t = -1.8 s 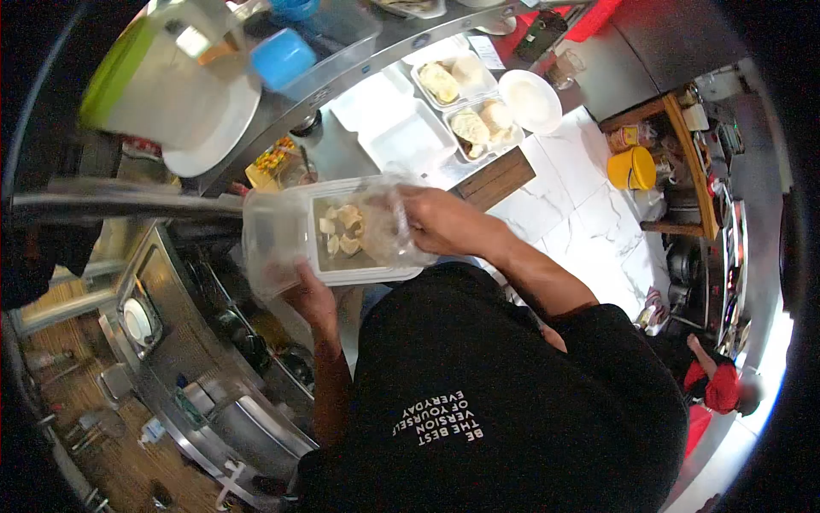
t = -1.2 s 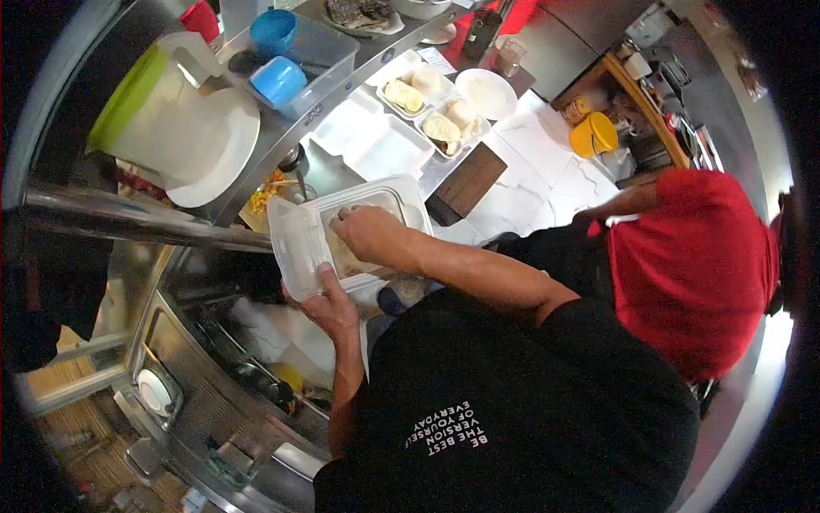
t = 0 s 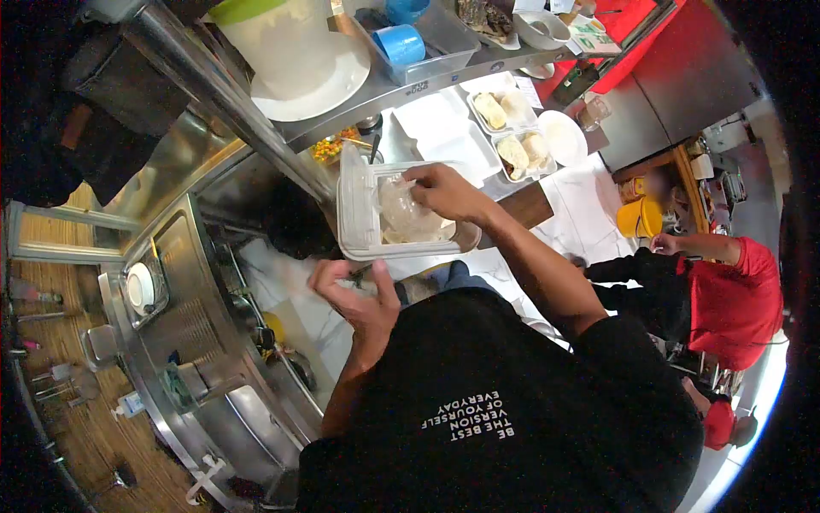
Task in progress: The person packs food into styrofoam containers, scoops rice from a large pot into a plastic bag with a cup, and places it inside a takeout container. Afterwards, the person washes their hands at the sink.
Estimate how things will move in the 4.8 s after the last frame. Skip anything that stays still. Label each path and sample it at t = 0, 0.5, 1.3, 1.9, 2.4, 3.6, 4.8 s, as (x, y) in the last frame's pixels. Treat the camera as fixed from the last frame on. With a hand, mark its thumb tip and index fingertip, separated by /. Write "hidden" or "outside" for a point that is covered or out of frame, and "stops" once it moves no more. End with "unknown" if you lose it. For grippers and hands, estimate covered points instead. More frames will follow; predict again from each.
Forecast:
clear plastic food tub: (413, 212) (413, 212) (413, 212) (413, 212) (413, 212) (436, 251) (426, 229)
clear plastic tub lid: (357, 201) (357, 201) (357, 201) (357, 201) (357, 201) (390, 218) (366, 186)
thin clear plastic bag: (405, 205) (431, 193) (483, 171) (456, 181) (486, 187) (424, 235) (406, 217)
left hand: (383, 263)/(344, 255) (443, 216)/(434, 208) (459, 220)/(459, 210) (469, 257)/(466, 249) (380, 247)/(316, 229) (379, 239)/(343, 225) (368, 212)/(343, 207)
right hand: (415, 192)/(406, 185) (437, 208)/(427, 190) (503, 127)/(451, 124) (422, 160)/(434, 140) (468, 182)/(461, 167) (370, 193)/(362, 188) (402, 210)/(403, 209)

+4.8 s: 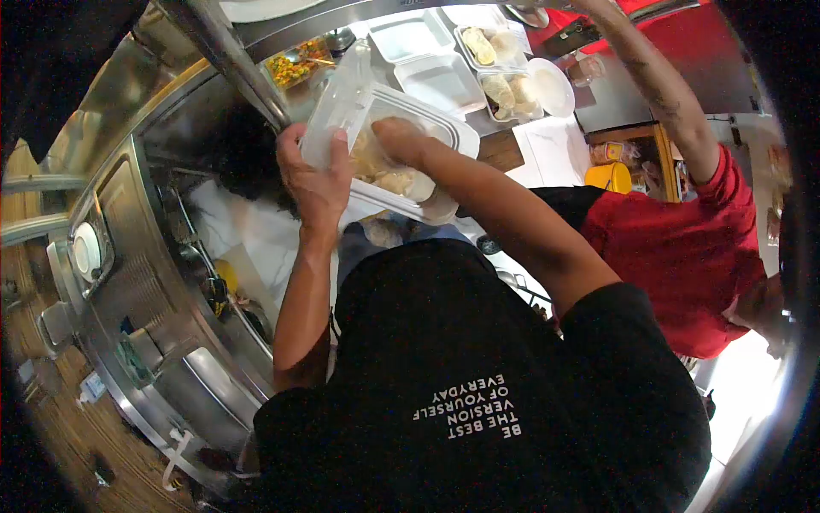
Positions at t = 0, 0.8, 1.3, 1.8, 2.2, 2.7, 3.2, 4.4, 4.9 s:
clear plastic food tub: (407, 160) (409, 151) (398, 153) (394, 150) (407, 147) (412, 143) (412, 138) (418, 131) (415, 132)
clear plastic tub lid: (338, 106) (333, 105) (333, 104) (333, 99) (332, 100) (321, 106) (315, 104) stops
thin clear plastic bag: (379, 147) (364, 147) (405, 154) (457, 145) (537, 121) (552, 90) (567, 58) (527, 77) (522, 73)
handful of pale food slices: hidden hidden (383, 148) (415, 116) (518, 82) hidden hidden hidden hidden
left hand: (340, 136)/(308, 130) (338, 134)/(303, 129) (337, 131)/(305, 127) (336, 128)/(306, 121) (339, 128)/(309, 118) (336, 127)/(313, 117) (331, 132)/(312, 121) (337, 124)/(316, 114) (334, 125)/(308, 114)
right hand: (375, 139)/(376, 139) (335, 140)/(330, 132) (394, 161)/(385, 146) (428, 148)/(422, 122) (522, 99)/(520, 93) (551, 1)/(537, 11) (599, 55)/(574, 54) (523, 56)/(510, 58) (526, 55)/(527, 56)

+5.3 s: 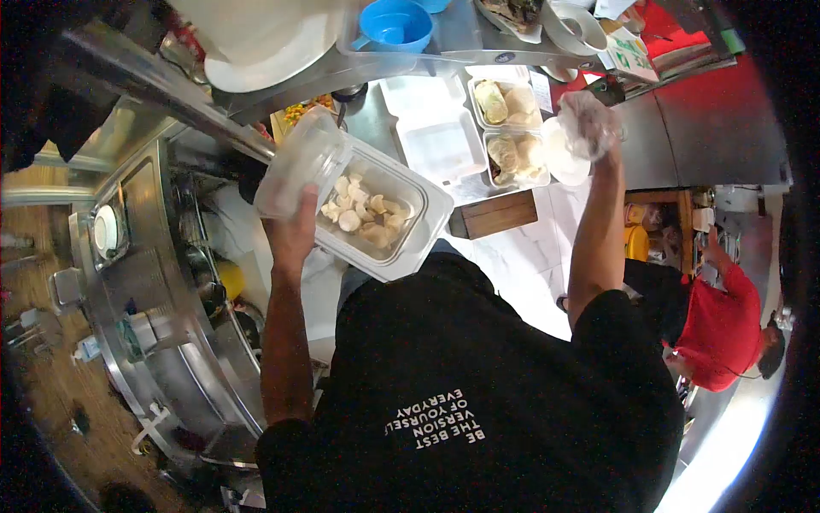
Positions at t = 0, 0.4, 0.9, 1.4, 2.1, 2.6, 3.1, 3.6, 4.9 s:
clear plastic food tub: (375, 210) (383, 211) (406, 199) (408, 217) (408, 219) (395, 218) (375, 212) (347, 224) (362, 208)
clear plastic tub lid: (304, 163) (310, 165) (331, 157) (336, 158) (339, 161) (334, 165) (315, 175) (284, 192) (296, 170)
thin clear plastic bag: (587, 126) (526, 185) (370, 192) (371, 201) (367, 207) (419, 210) (559, 200) (559, 143) (595, 159)
handful of pale food slices: hidden hidden hidden hidden hidden (371, 216) (539, 167) (545, 125) hidden
left hand: (311, 187)/(293, 174) (311, 190)/(287, 179) (322, 186)/(299, 176) (323, 186)/(298, 176) (326, 190)/(303, 182) (326, 191)/(304, 180) (324, 189)/(314, 183) (309, 208)/(300, 192) (320, 197)/(309, 185)
right hand: (578, 108)/(571, 104) (486, 170)/(479, 161) (332, 214)/(328, 204) (337, 193)/(325, 176) (328, 190)/(324, 179) (405, 220)/(391, 208) (540, 185)/(536, 166) (569, 130)/(561, 125) (601, 138)/(585, 127)

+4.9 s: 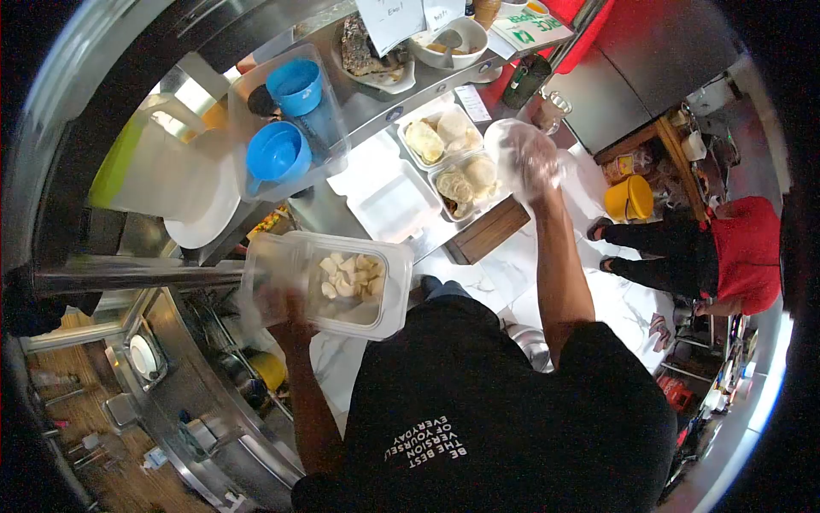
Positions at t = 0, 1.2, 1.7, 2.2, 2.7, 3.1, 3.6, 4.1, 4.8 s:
clear plastic food tub: (348, 285) (361, 268) (355, 275) (319, 275) (316, 282) stops
clear plastic tub lid: (274, 280) (297, 251) (340, 285) (306, 285) (282, 279) stops
thin clear plastic bag: (529, 162) (330, 298) (337, 303) (309, 300) hidden hidden hidden hidden hidden
white foam takeout box with rice and egg: (437, 132) (437, 132) (437, 132) (437, 132) (437, 132) (437, 132) (439, 133) (449, 124) (456, 134)
left hand: (298, 299)/(285, 291) (288, 291)/(270, 287) (321, 337)/(289, 298) (322, 347)/(294, 328) (425, 356)/(408, 346) (457, 187)/(455, 185) (398, 95)/(390, 98) (406, 82)/(400, 87) (460, 121)/(437, 106)
right hand: (524, 138)/(508, 132) (356, 304)/(342, 295) (385, 312)/(405, 283) (346, 282)/(352, 255) (475, 305)/(475, 299) (515, 272)/(508, 267) (468, 149)/(459, 148) (457, 141)/(458, 145) (466, 141)/(465, 139)

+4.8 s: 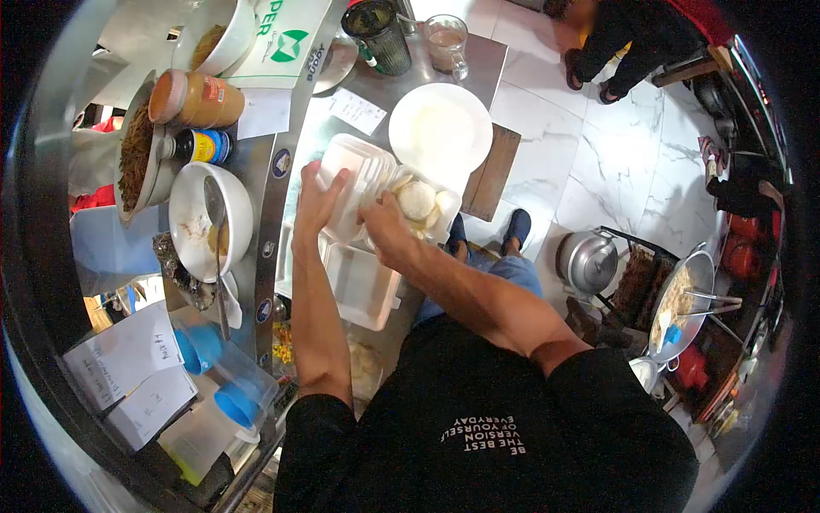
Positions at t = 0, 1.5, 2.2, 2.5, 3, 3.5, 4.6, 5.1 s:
white foam takeout box with rice and egg: (354, 189) (331, 181) (331, 180) (323, 181) (307, 187) hidden (309, 169) (309, 169)
white foam takeout box with rice and egg: (422, 208) (422, 208) (422, 208) (422, 208) (422, 208) (422, 208) (383, 205) (394, 209)
left hand: (344, 172)/(316, 165) (345, 169)/(304, 155) (342, 164)/(305, 159) (309, 167)/(295, 164) (292, 209)/(280, 214) (306, 217)/(298, 216) (313, 223)/(302, 212) (386, 245)/(363, 227)
right hand: (361, 212)/(362, 198) (355, 212)/(342, 187) (347, 197)/(356, 180) (316, 190)/(347, 170) (290, 163)/(314, 149) (287, 159)/(304, 155) (458, 238)/(456, 223) (437, 240)/(420, 216)

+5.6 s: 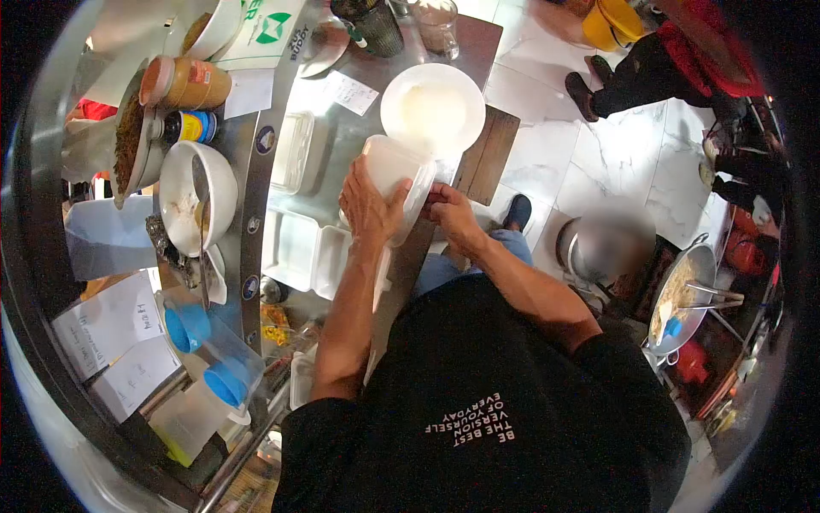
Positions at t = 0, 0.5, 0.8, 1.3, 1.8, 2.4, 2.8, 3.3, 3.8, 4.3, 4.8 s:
white foam takeout box with rice and egg: (392, 189) (396, 185) (392, 186) (372, 175) (293, 158) (289, 157) (289, 157) (289, 157) hidden hidden hidden
left hand: (409, 184)/(362, 155) (409, 184)/(359, 160) (403, 179)/(349, 159) (354, 166)/(338, 165) (283, 218)/(263, 221) (346, 246)/(331, 243) (330, 211)/(319, 209) (273, 145)/(270, 159) (301, 130)/(291, 134) (376, 95)/(343, 100) (368, 95)/(351, 82)
right hand: (428, 209)/(419, 190) (418, 207)/(414, 187) (416, 204)/(418, 189) (375, 187)/(382, 178) (271, 141)/(274, 143) (332, 190)/(340, 176) (546, 231)/(545, 224) (565, 301)/(566, 304) (593, 257)/(589, 259) (583, 256)/(582, 260) (566, 279)/(565, 277)

